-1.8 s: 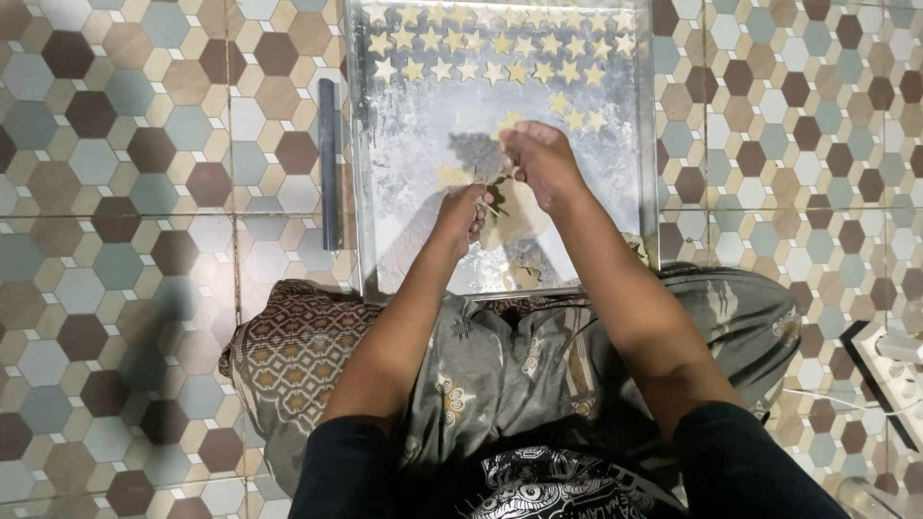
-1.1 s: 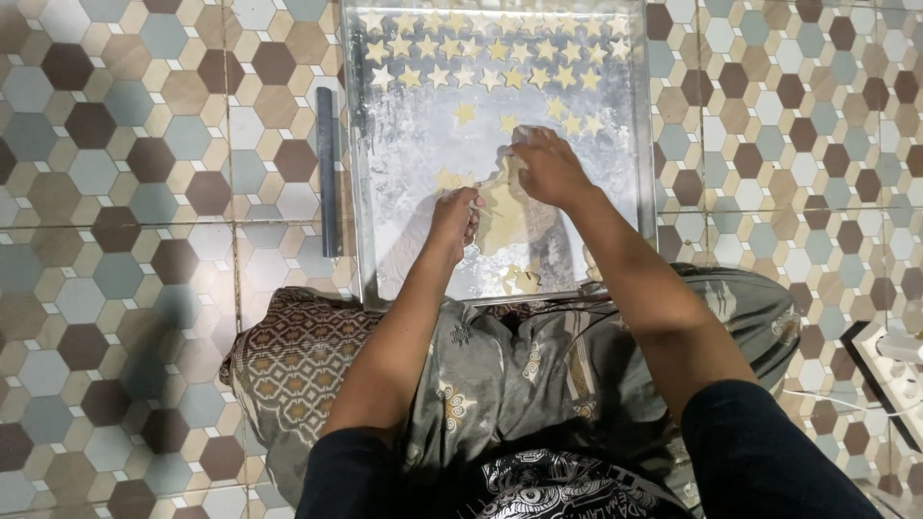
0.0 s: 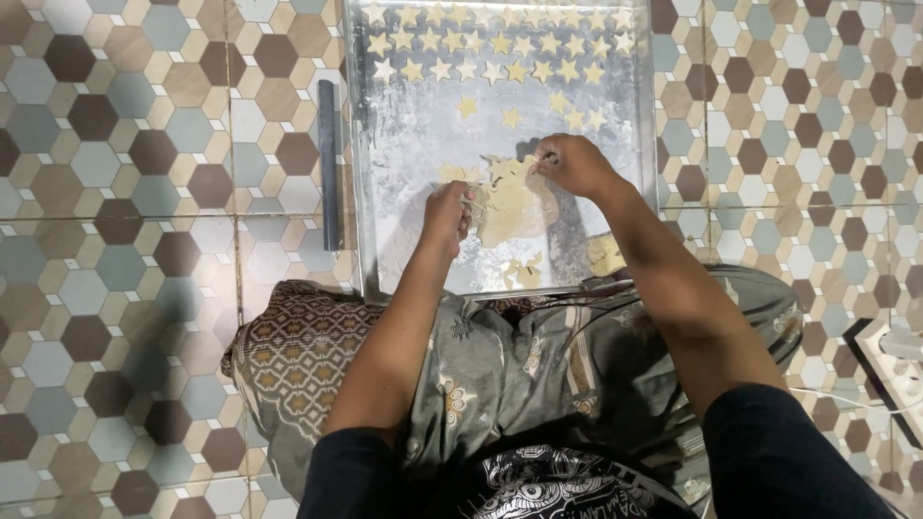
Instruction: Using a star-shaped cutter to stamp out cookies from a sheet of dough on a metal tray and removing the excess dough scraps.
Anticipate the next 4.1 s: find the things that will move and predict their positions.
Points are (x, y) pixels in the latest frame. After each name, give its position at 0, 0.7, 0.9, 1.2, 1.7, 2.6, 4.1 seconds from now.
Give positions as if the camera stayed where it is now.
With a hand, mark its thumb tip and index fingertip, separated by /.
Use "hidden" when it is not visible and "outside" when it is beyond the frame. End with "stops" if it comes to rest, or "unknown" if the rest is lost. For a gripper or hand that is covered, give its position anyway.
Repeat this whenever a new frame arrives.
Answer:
sheet of yellow dough: (512, 203) (509, 195) (518, 192) (506, 185) (526, 204) (516, 200) (514, 195)
ragged dough scrap strip: (472, 203) (421, 193) (496, 209) (530, 248) (544, 250) stops
left hand: (466, 187)/(471, 195) (413, 164)/(425, 182) (509, 191)/(509, 202) (541, 222)/(542, 223) (520, 184)/(528, 137) (524, 159)/(523, 153) (521, 165)/(528, 139)

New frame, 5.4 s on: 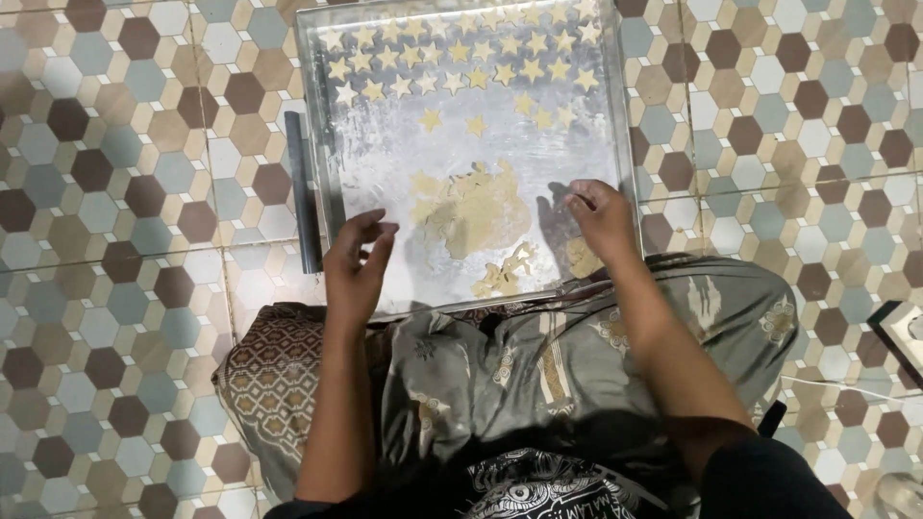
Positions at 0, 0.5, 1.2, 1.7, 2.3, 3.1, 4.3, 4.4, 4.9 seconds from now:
sheet of yellow dough: (476, 209) (476, 209) (476, 209) (476, 209) (476, 209) (475, 190) (330, 251) stops
dough star: hidden hidden hidden hidden hidden hidden (503, 168) (515, 168) (421, 70)
left hand: (387, 233)/(383, 211) (352, 228)/(348, 215) (357, 222)/(359, 209) (386, 240)/(385, 224) (435, 184)/(426, 158) (438, 200)/(433, 181) (441, 199)/(438, 185) (442, 199)/(436, 185) (431, 198)/(430, 183)
right hand: (570, 199)/(574, 186) (527, 209)/(537, 198) (508, 218)/(519, 215) (537, 197)/(542, 200) (544, 201)/(548, 197) (464, 194)/(470, 180) (486, 177)/(494, 163) (502, 177)/(509, 163) (413, 82)/(422, 61)

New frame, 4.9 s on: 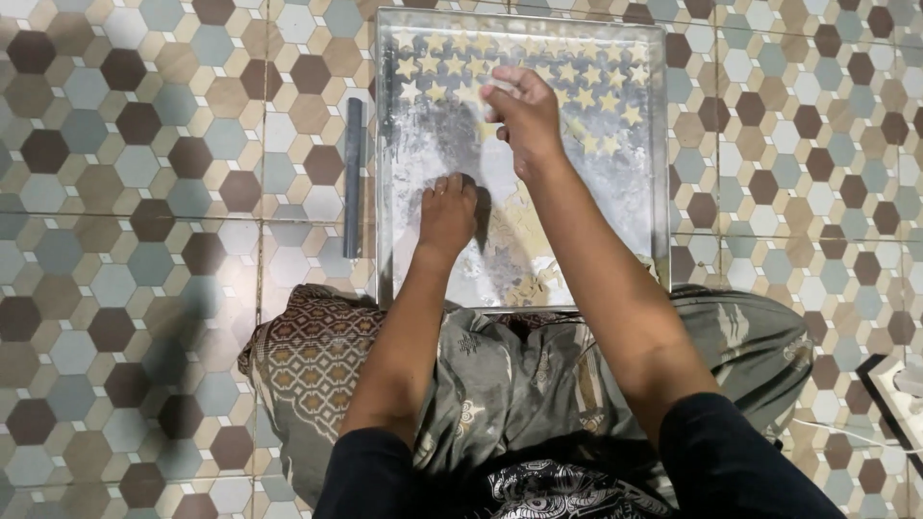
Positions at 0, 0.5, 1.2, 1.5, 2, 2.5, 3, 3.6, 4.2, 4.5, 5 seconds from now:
dough star: (492, 82) (420, 122) stops
dough star: hidden hidden (483, 208) (484, 211) (466, 200) (481, 206) (483, 208) (483, 207) (485, 210) (484, 211) (467, 207)
left hand: (463, 208)/(464, 193) (472, 216)/(472, 193) (483, 225)/(484, 204) (482, 224)/(483, 216) (468, 213)/(468, 209) (485, 216)/(485, 214) (482, 205)/(483, 207) (487, 218)/(480, 222) (486, 215)/(483, 222) (489, 215)/(487, 224) (470, 220)/(466, 224)
right hand: (487, 92)/(495, 74) (494, 214)/(494, 197) (494, 217)/(494, 211) (498, 214)/(496, 206) (496, 213)/(496, 200) (496, 207)/(494, 208) (501, 205)/(494, 207) (506, 209)/(502, 210) (497, 210)/(496, 212) (497, 211)/(494, 213) (531, 228)/(527, 230)

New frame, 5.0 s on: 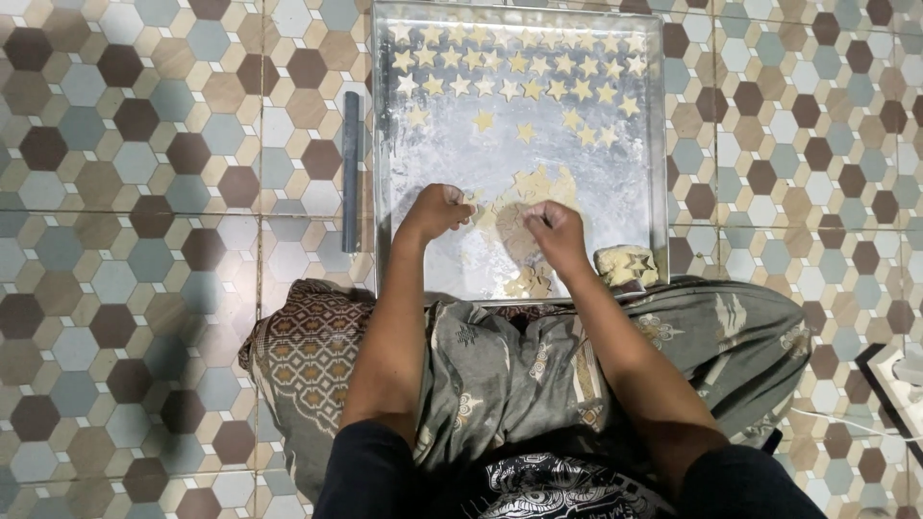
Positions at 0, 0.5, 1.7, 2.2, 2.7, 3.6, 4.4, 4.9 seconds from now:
sheet of yellow dough: (525, 213) (525, 213) (512, 203) (507, 205) (526, 220) (540, 214) stops
dough star: (464, 199) (451, 143) stops
dough star: hidden hidden hidden hidden (536, 181) (563, 179) (568, 178) (595, 154)
left hand: (467, 211)/(464, 216) (371, 142)/(362, 117) (420, 185)/(420, 172) (426, 184)/(427, 174) (484, 198)/(484, 173) (559, 201)/(544, 203) (553, 202)/(549, 197) (548, 195)/(546, 197)
right hand: (529, 218)/(525, 220) (602, 231)/(600, 230) (524, 178)/(526, 154) (519, 182)/(524, 162) (537, 187)/(545, 180) (558, 185)/(567, 182) (577, 180)/(584, 178) (596, 161)/(610, 152)

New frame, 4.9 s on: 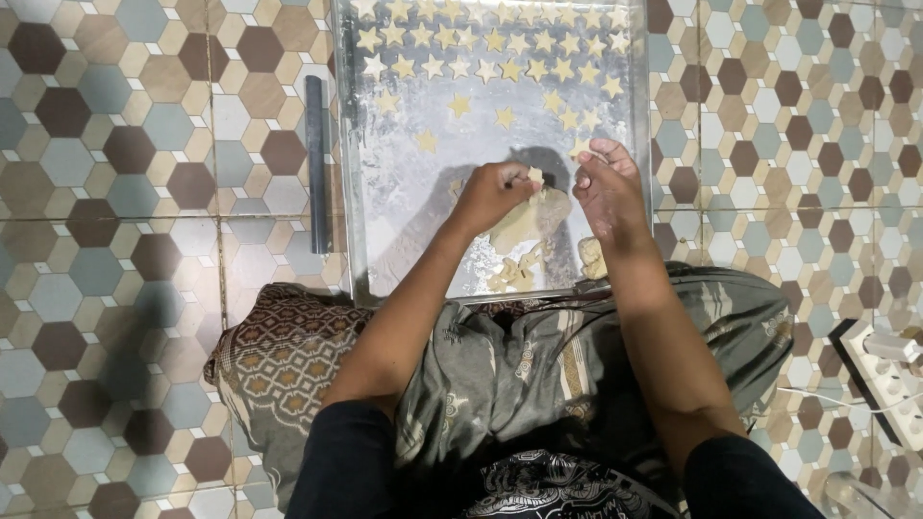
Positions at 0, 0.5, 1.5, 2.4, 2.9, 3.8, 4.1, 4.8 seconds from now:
sheet of yellow dough: (529, 219) (529, 219) (529, 219) (529, 219) (529, 219) (489, 209) (487, 214) (512, 219)
dough star: (580, 148) (616, 214) (597, 211) (505, 108) (482, 97) stops
left hand: (531, 190)/(528, 191) (500, 162)/(497, 154) (503, 248)/(496, 216) (404, 198)/(398, 179) (406, 207)/(402, 189) (414, 209)/(412, 195) (415, 210)/(413, 195) (507, 174)/(503, 175)
right hand: (580, 154)/(595, 144) (625, 217)/(630, 206) (611, 219)/(618, 210) (516, 101)/(516, 104) (551, 184)/(542, 168) (510, 186)/(505, 166) (488, 186)/(490, 177) (527, 163)/(521, 156)

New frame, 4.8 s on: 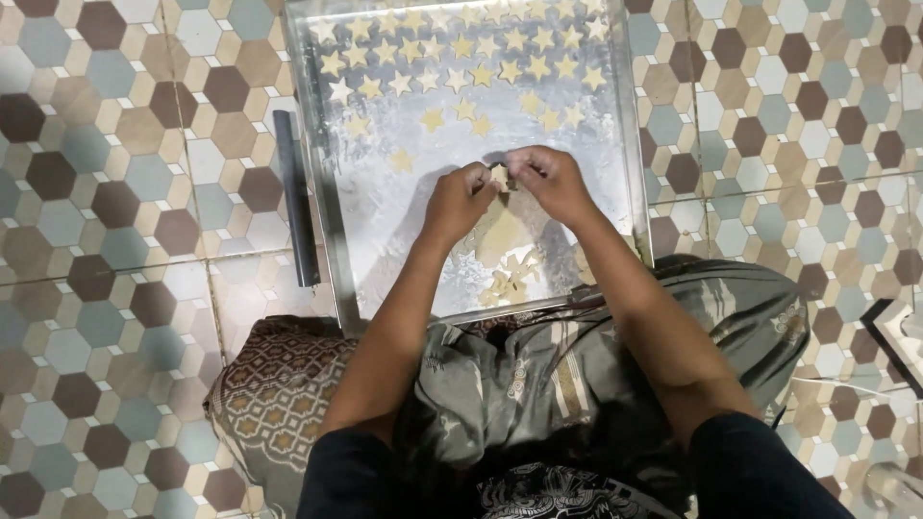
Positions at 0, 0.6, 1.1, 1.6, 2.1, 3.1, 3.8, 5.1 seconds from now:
sheet of yellow dough: (503, 231) (503, 231) (511, 227) (500, 219) (515, 217) (499, 215) stops
dough star: (499, 176) (501, 198) (498, 195) (481, 163) (517, 155) (517, 167) (480, 160) (385, 119)
left hand: (493, 186)/(490, 187) (495, 212)/(493, 213) (492, 212)/(488, 213) (479, 171)/(477, 177) (528, 162)/(523, 144) (529, 172)/(530, 169) (489, 167)/(489, 158) unknown
right hand: (513, 172)/(506, 165) (525, 183)/(531, 197) (510, 195)/(519, 194) (527, 178)/(529, 178) (539, 171)/(541, 172) (555, 181)/(551, 166) (533, 190)/(532, 190) (538, 172)/(540, 175)

